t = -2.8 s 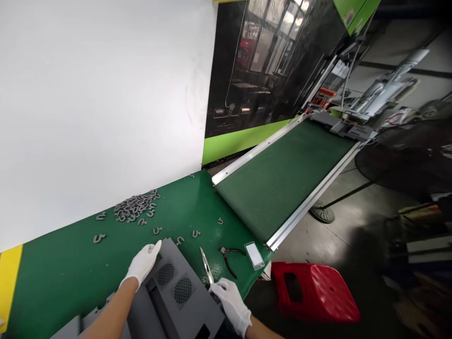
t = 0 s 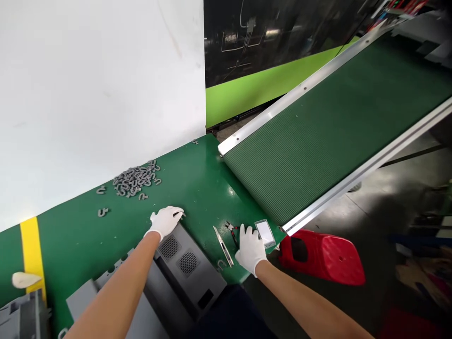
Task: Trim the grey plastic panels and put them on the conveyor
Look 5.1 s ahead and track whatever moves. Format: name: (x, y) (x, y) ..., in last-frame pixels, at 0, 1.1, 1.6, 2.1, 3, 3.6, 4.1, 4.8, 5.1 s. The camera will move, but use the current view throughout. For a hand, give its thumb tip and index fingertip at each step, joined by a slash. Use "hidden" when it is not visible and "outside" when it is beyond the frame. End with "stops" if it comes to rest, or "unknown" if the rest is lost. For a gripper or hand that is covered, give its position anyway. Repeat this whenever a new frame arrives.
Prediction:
grey plastic panel with round vents: (155, 287) (155, 284) (157, 284) (157, 285) (157, 283) (157, 283) (157, 283) (158, 275) (161, 277)
black and red cutting pliers: (233, 233) (190, 233) (190, 232) (191, 232) (188, 228) (188, 228) (187, 227) (191, 225) (227, 226)
small grey plastic hook offcut: (183, 216) (184, 217) (185, 216) (186, 216) (186, 215) (185, 214) (185, 215) (181, 206) hidden
left hand: (180, 213)/(184, 214) (182, 217)/(185, 218) (184, 215)/(185, 216) (185, 215)/(185, 217) (184, 216)/(186, 216) (184, 216)/(186, 216) (184, 216)/(186, 216) (181, 205)/(181, 206) (149, 193)/(146, 190)
right hand: (242, 250)/(243, 225) (198, 245)/(194, 238) (197, 242)/(193, 237) (195, 239)/(194, 236) (185, 229)/(194, 235) (185, 228)/(194, 233) (185, 229)/(192, 232) (191, 221)/(196, 234) (228, 225)/(226, 239)

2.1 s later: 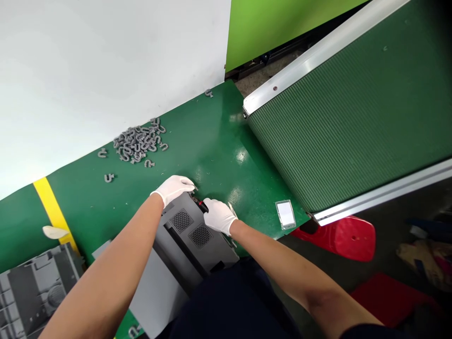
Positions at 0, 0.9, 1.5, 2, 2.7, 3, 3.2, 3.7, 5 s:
grey plastic panel with round vents: (168, 262) (168, 260) (168, 260) (168, 260) (168, 257) (171, 259) (171, 259) (176, 259) (180, 260)
black and red cutting pliers: (201, 205) (198, 201) (198, 201) (197, 200) (202, 200) (244, 206) (256, 234) (241, 252) (237, 249)
small grey plastic hook offcut: (196, 190) (196, 189) (195, 188) (195, 188) (189, 179) hidden hidden hidden hidden
left hand: (195, 189)/(195, 190) (194, 190)/(196, 189) (194, 189)/(196, 189) (194, 189)/(195, 189) (190, 178)/(190, 179) (151, 162)/(146, 157) (230, 213)/(228, 215) (244, 238)/(230, 241) (244, 238)/(231, 237)
right hand: (206, 213)/(204, 209) (195, 203)/(205, 207) (195, 202)/(205, 206) (195, 203)/(203, 205) (202, 196)/(207, 207) (245, 205)/(240, 218) (258, 236)/(258, 252) (241, 254)/(246, 261) (238, 251)/(243, 258)

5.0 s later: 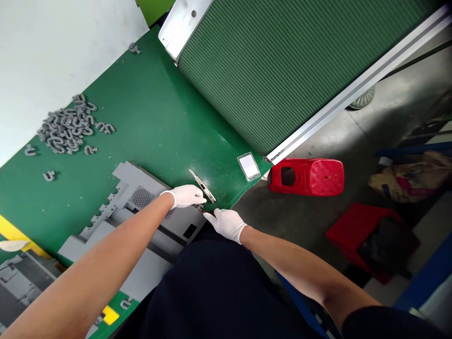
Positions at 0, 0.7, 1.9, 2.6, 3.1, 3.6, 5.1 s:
grey plastic panel with round vents: (138, 235) (135, 237) (131, 250) (136, 242) (139, 237) (131, 239) (124, 220)
black and red cutting pliers: (208, 214) (205, 211) (214, 205) (228, 214) (228, 216) hidden (190, 190)
small grey plastic hook offcut: hidden hidden hidden hidden (104, 171) (101, 165) (115, 144)
left hand: (207, 201)/(194, 204) (207, 201)/(196, 206) (178, 219)/(171, 206) unknown
right hand: (206, 215)/(216, 220) (204, 213)/(214, 219) (212, 203)/(216, 216) (227, 201)/(226, 215) (220, 203)/(225, 216) unknown

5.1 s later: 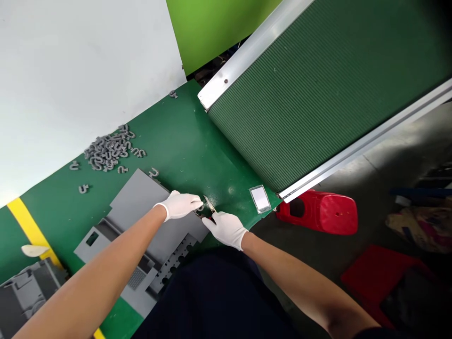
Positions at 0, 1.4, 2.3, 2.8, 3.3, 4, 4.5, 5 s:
black and red cutting pliers: (206, 216) (208, 214) (207, 210) (220, 211) (186, 194) (170, 191) stops
right hand: (204, 219)/(214, 224) (204, 217)/(215, 222) (203, 215)/(213, 220) (216, 203)/(217, 218) (184, 193)/(193, 207) (168, 192)/(179, 200) stops

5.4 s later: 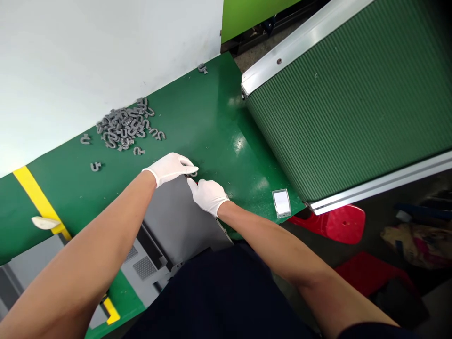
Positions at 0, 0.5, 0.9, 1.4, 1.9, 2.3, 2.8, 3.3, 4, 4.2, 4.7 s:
grey plastic panel with round vents: (169, 235) (166, 236) (166, 237) (166, 238) (166, 236) (167, 238) (135, 273) outside hidden hidden hidden
black and red cutting pliers: (190, 178) (193, 177) (195, 177) (206, 176) (199, 183) (198, 180) (223, 247) hidden hidden hidden hidden
silver trimming knife: (242, 222) (242, 222) (242, 222) (242, 222) (242, 222) (242, 222) (242, 222) (218, 234) hidden hidden hidden
small grey plastic hook offcut: (194, 173) (194, 169) (203, 168) stops
left hand: (199, 171)/(196, 175) (192, 161)/(190, 166) (187, 161)/(185, 168) (187, 164)/(187, 167) (186, 162)/(181, 172) (187, 162)/(181, 171) (81, 181)/(95, 187) unknown
right hand: (192, 186)/(192, 181) (193, 180)/(202, 189) (195, 178)/(202, 194) (202, 177)/(208, 191) (195, 184)/(202, 193) (197, 181)/(202, 193) (231, 178)/(237, 176) (234, 216)/(232, 217) (148, 304)/(182, 289) unknown

